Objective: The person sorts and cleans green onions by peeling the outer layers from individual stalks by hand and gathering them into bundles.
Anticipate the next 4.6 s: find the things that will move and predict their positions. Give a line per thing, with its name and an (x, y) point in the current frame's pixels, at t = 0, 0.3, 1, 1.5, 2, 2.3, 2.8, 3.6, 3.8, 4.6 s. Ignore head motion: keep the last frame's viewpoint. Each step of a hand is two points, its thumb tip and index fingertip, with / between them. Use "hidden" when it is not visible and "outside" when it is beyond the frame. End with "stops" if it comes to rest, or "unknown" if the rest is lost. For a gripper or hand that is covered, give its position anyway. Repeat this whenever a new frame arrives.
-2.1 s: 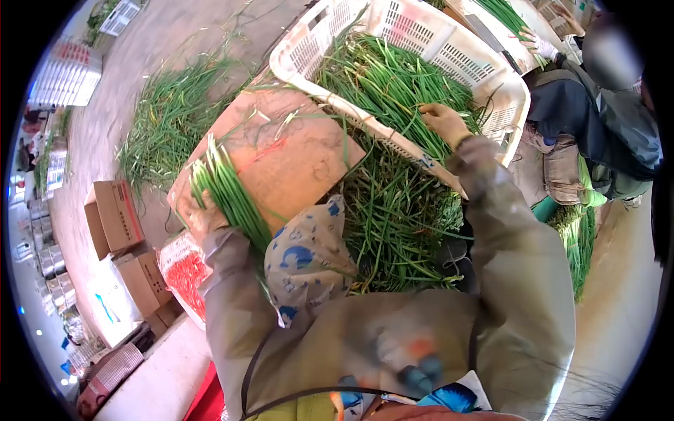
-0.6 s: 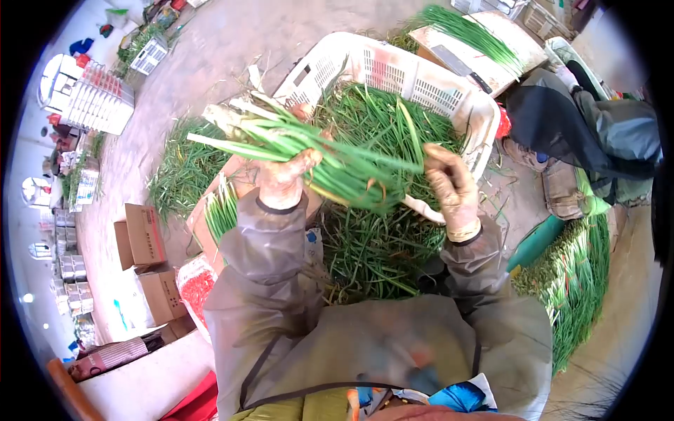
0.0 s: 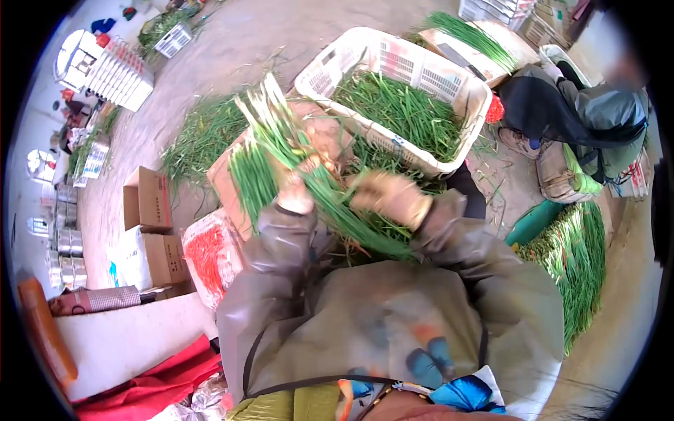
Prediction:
bunch of green onions: (311, 174) (304, 207) (335, 248) (337, 249) (306, 235) (315, 236) (313, 236) (318, 237) (310, 235) (317, 232)
left hand: (320, 163)/(314, 143) (311, 222)/(326, 203) (341, 272)/(349, 241) (343, 270)/(358, 243) (307, 260)/(326, 242) (325, 258)/(326, 237) (326, 256)/(322, 232) (324, 244)/(321, 215) (316, 244)/(319, 224) (325, 253)/(327, 226)
right hand: (360, 200)/(355, 177) (350, 171)/(343, 155) (412, 139)/(403, 143) (375, 185)/(369, 190) (427, 192)/(424, 175) (343, 208)/(347, 197) (395, 169)/(392, 165) (320, 195)/(320, 187) (332, 213)/(327, 201) (347, 228)/(346, 224)

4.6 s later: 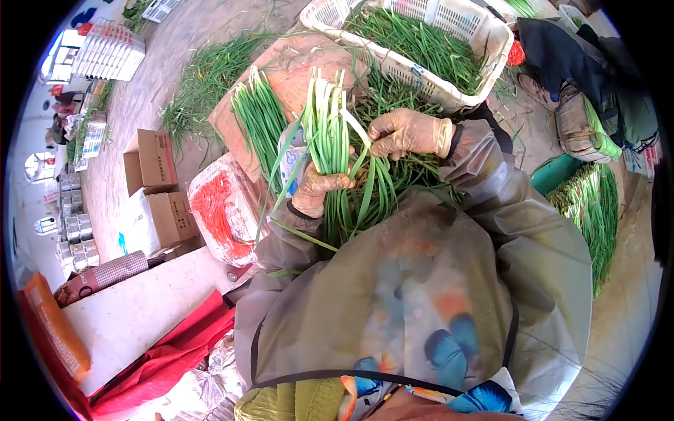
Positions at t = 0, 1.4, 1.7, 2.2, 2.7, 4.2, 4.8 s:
bunch of green onions: (337, 158) (328, 166) (315, 166) (326, 167) (338, 161) (322, 182) (322, 180)
left hand: (347, 182)/(348, 152) (337, 174)/(337, 151) (328, 177)/(327, 141) (328, 176)/(333, 140) (347, 178)/(342, 157) (329, 201)/(329, 186) (328, 191)/(328, 176)
right hand: (373, 152)/(371, 148) (362, 119)/(358, 120) (436, 53)/(428, 40) (355, 114)/(354, 113) (371, 111)/(365, 111) (407, 87)/(410, 79) (382, 90)/(389, 88)

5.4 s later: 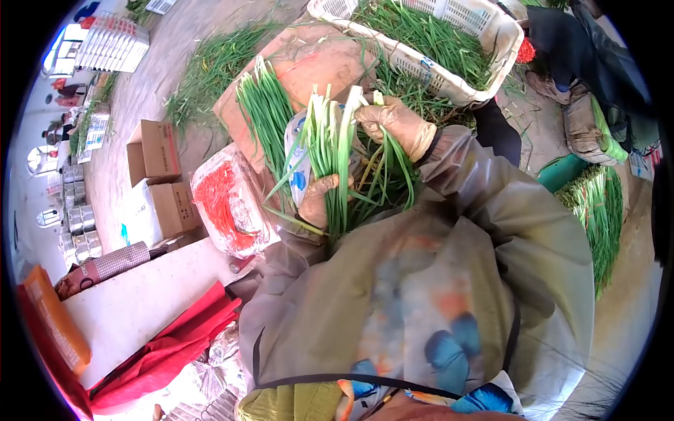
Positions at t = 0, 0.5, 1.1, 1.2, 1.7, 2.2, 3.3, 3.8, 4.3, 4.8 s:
bunch of green onions: (337, 158) (340, 154) (329, 145) (326, 145) (352, 144) (346, 154) (335, 157) (309, 186) (297, 171) (325, 157)
left hand: (339, 180)/(346, 165) (353, 173)/(349, 154) (337, 146)/(335, 130) (334, 146)/(333, 132) (350, 153)/(359, 137) (343, 150)/(347, 132) (341, 177)/(348, 153) (291, 189)/(290, 172) (299, 174)/(300, 161) (339, 162)/(338, 148)
right hand: (356, 112)/(355, 117) (378, 112)/(371, 109) (392, 68)/(381, 76) (439, 36)/(429, 39) (355, 102)/(357, 100) (358, 127)/(364, 123) (386, 78)/(389, 67) (403, 54)/(399, 58) (428, 50)/(428, 49) (381, 65)/(376, 64)

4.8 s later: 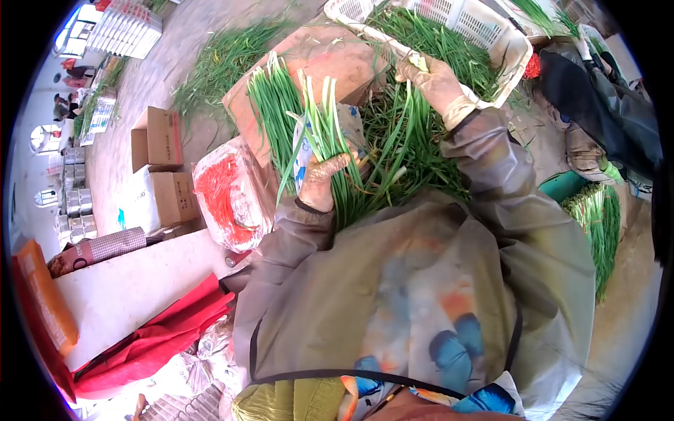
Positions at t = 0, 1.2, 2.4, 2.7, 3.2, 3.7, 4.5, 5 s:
bunch of green onions: (335, 153) (356, 150) (367, 159) (362, 151) (390, 146) (384, 145) (394, 139) (410, 131)
left hand: (348, 159)/(347, 146) (352, 143)/(354, 132) (336, 137)/(336, 127) (360, 147)/(353, 123) (344, 137)/(351, 122) (355, 148)/(354, 134) (339, 152)/(331, 142) (324, 156)/(319, 145)
right hand: (396, 68)/(390, 68) (363, 132)/(356, 120) (365, 143)/(358, 132) (362, 138)/(363, 134) (393, 97)/(386, 96) (373, 97)/(376, 98) (379, 94)/(375, 86) (419, 74)/(419, 68)

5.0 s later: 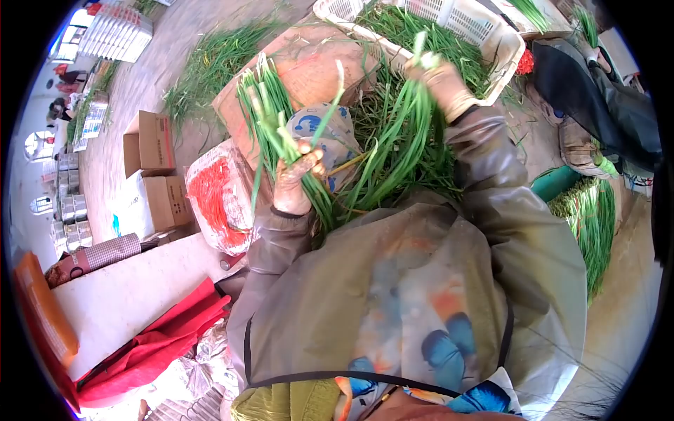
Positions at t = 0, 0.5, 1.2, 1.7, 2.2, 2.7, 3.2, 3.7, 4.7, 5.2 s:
bunch of green onions: (400, 132) (428, 137) (376, 143) (389, 143) (387, 141) (391, 138) (392, 145) (398, 135) (396, 142) (389, 143)
left hand: (313, 159)/(308, 148) (326, 145)/(329, 118) (351, 152)/(348, 128) (336, 140)/(335, 127) (343, 148)/(339, 131) (347, 143)/(346, 125) (350, 154)/(345, 144) (343, 150)/(339, 136) (343, 134)/(342, 123) (358, 131)/(360, 122)
right hand: (409, 73)/(408, 67) (394, 101)/(386, 94) (352, 105)/(352, 104) (358, 96)/(359, 94) (374, 118)/(379, 105) (368, 94)/(365, 93) (379, 115)/(374, 109) (369, 100)/(368, 91) (366, 105)/(360, 98) (362, 106)/(361, 100)

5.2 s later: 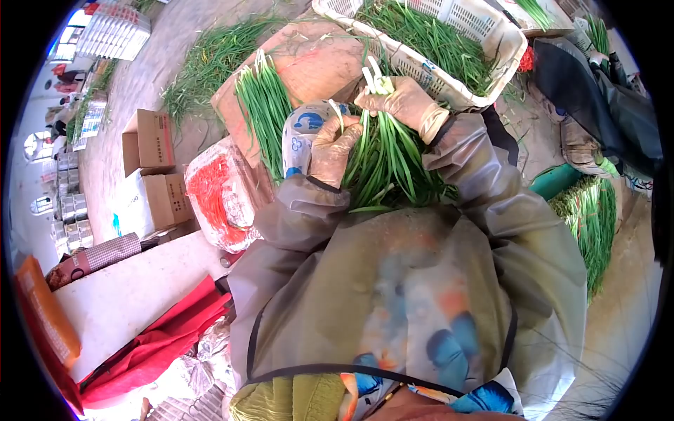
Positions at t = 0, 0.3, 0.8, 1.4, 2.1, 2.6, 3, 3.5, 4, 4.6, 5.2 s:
bunch of green onions: (390, 142) (387, 144) (432, 127) (409, 131) (461, 22) (384, 128) (347, 130) (265, 91) (250, 92) (269, 94) (267, 81)
left hand: (358, 129)/(360, 121) (344, 130)/(347, 128) (334, 126)/(346, 116) (378, 139)/(380, 131) (307, 121)/(307, 96) (394, 115)/(412, 95) (327, 88)/(334, 71) (350, 98)/(361, 87) (279, 94)/(247, 87) (269, 88)/(248, 82) (268, 88)/(246, 83)
right hand: (362, 104)/(361, 98) (367, 126)/(372, 109) (439, 68)/(425, 71) (397, 82)/(394, 76) outside (346, 22)/outside (340, 10)/outside (343, 38)/(333, 34) (281, 127)/(279, 106) (402, 67)/(398, 62) (387, 47)/(399, 38)

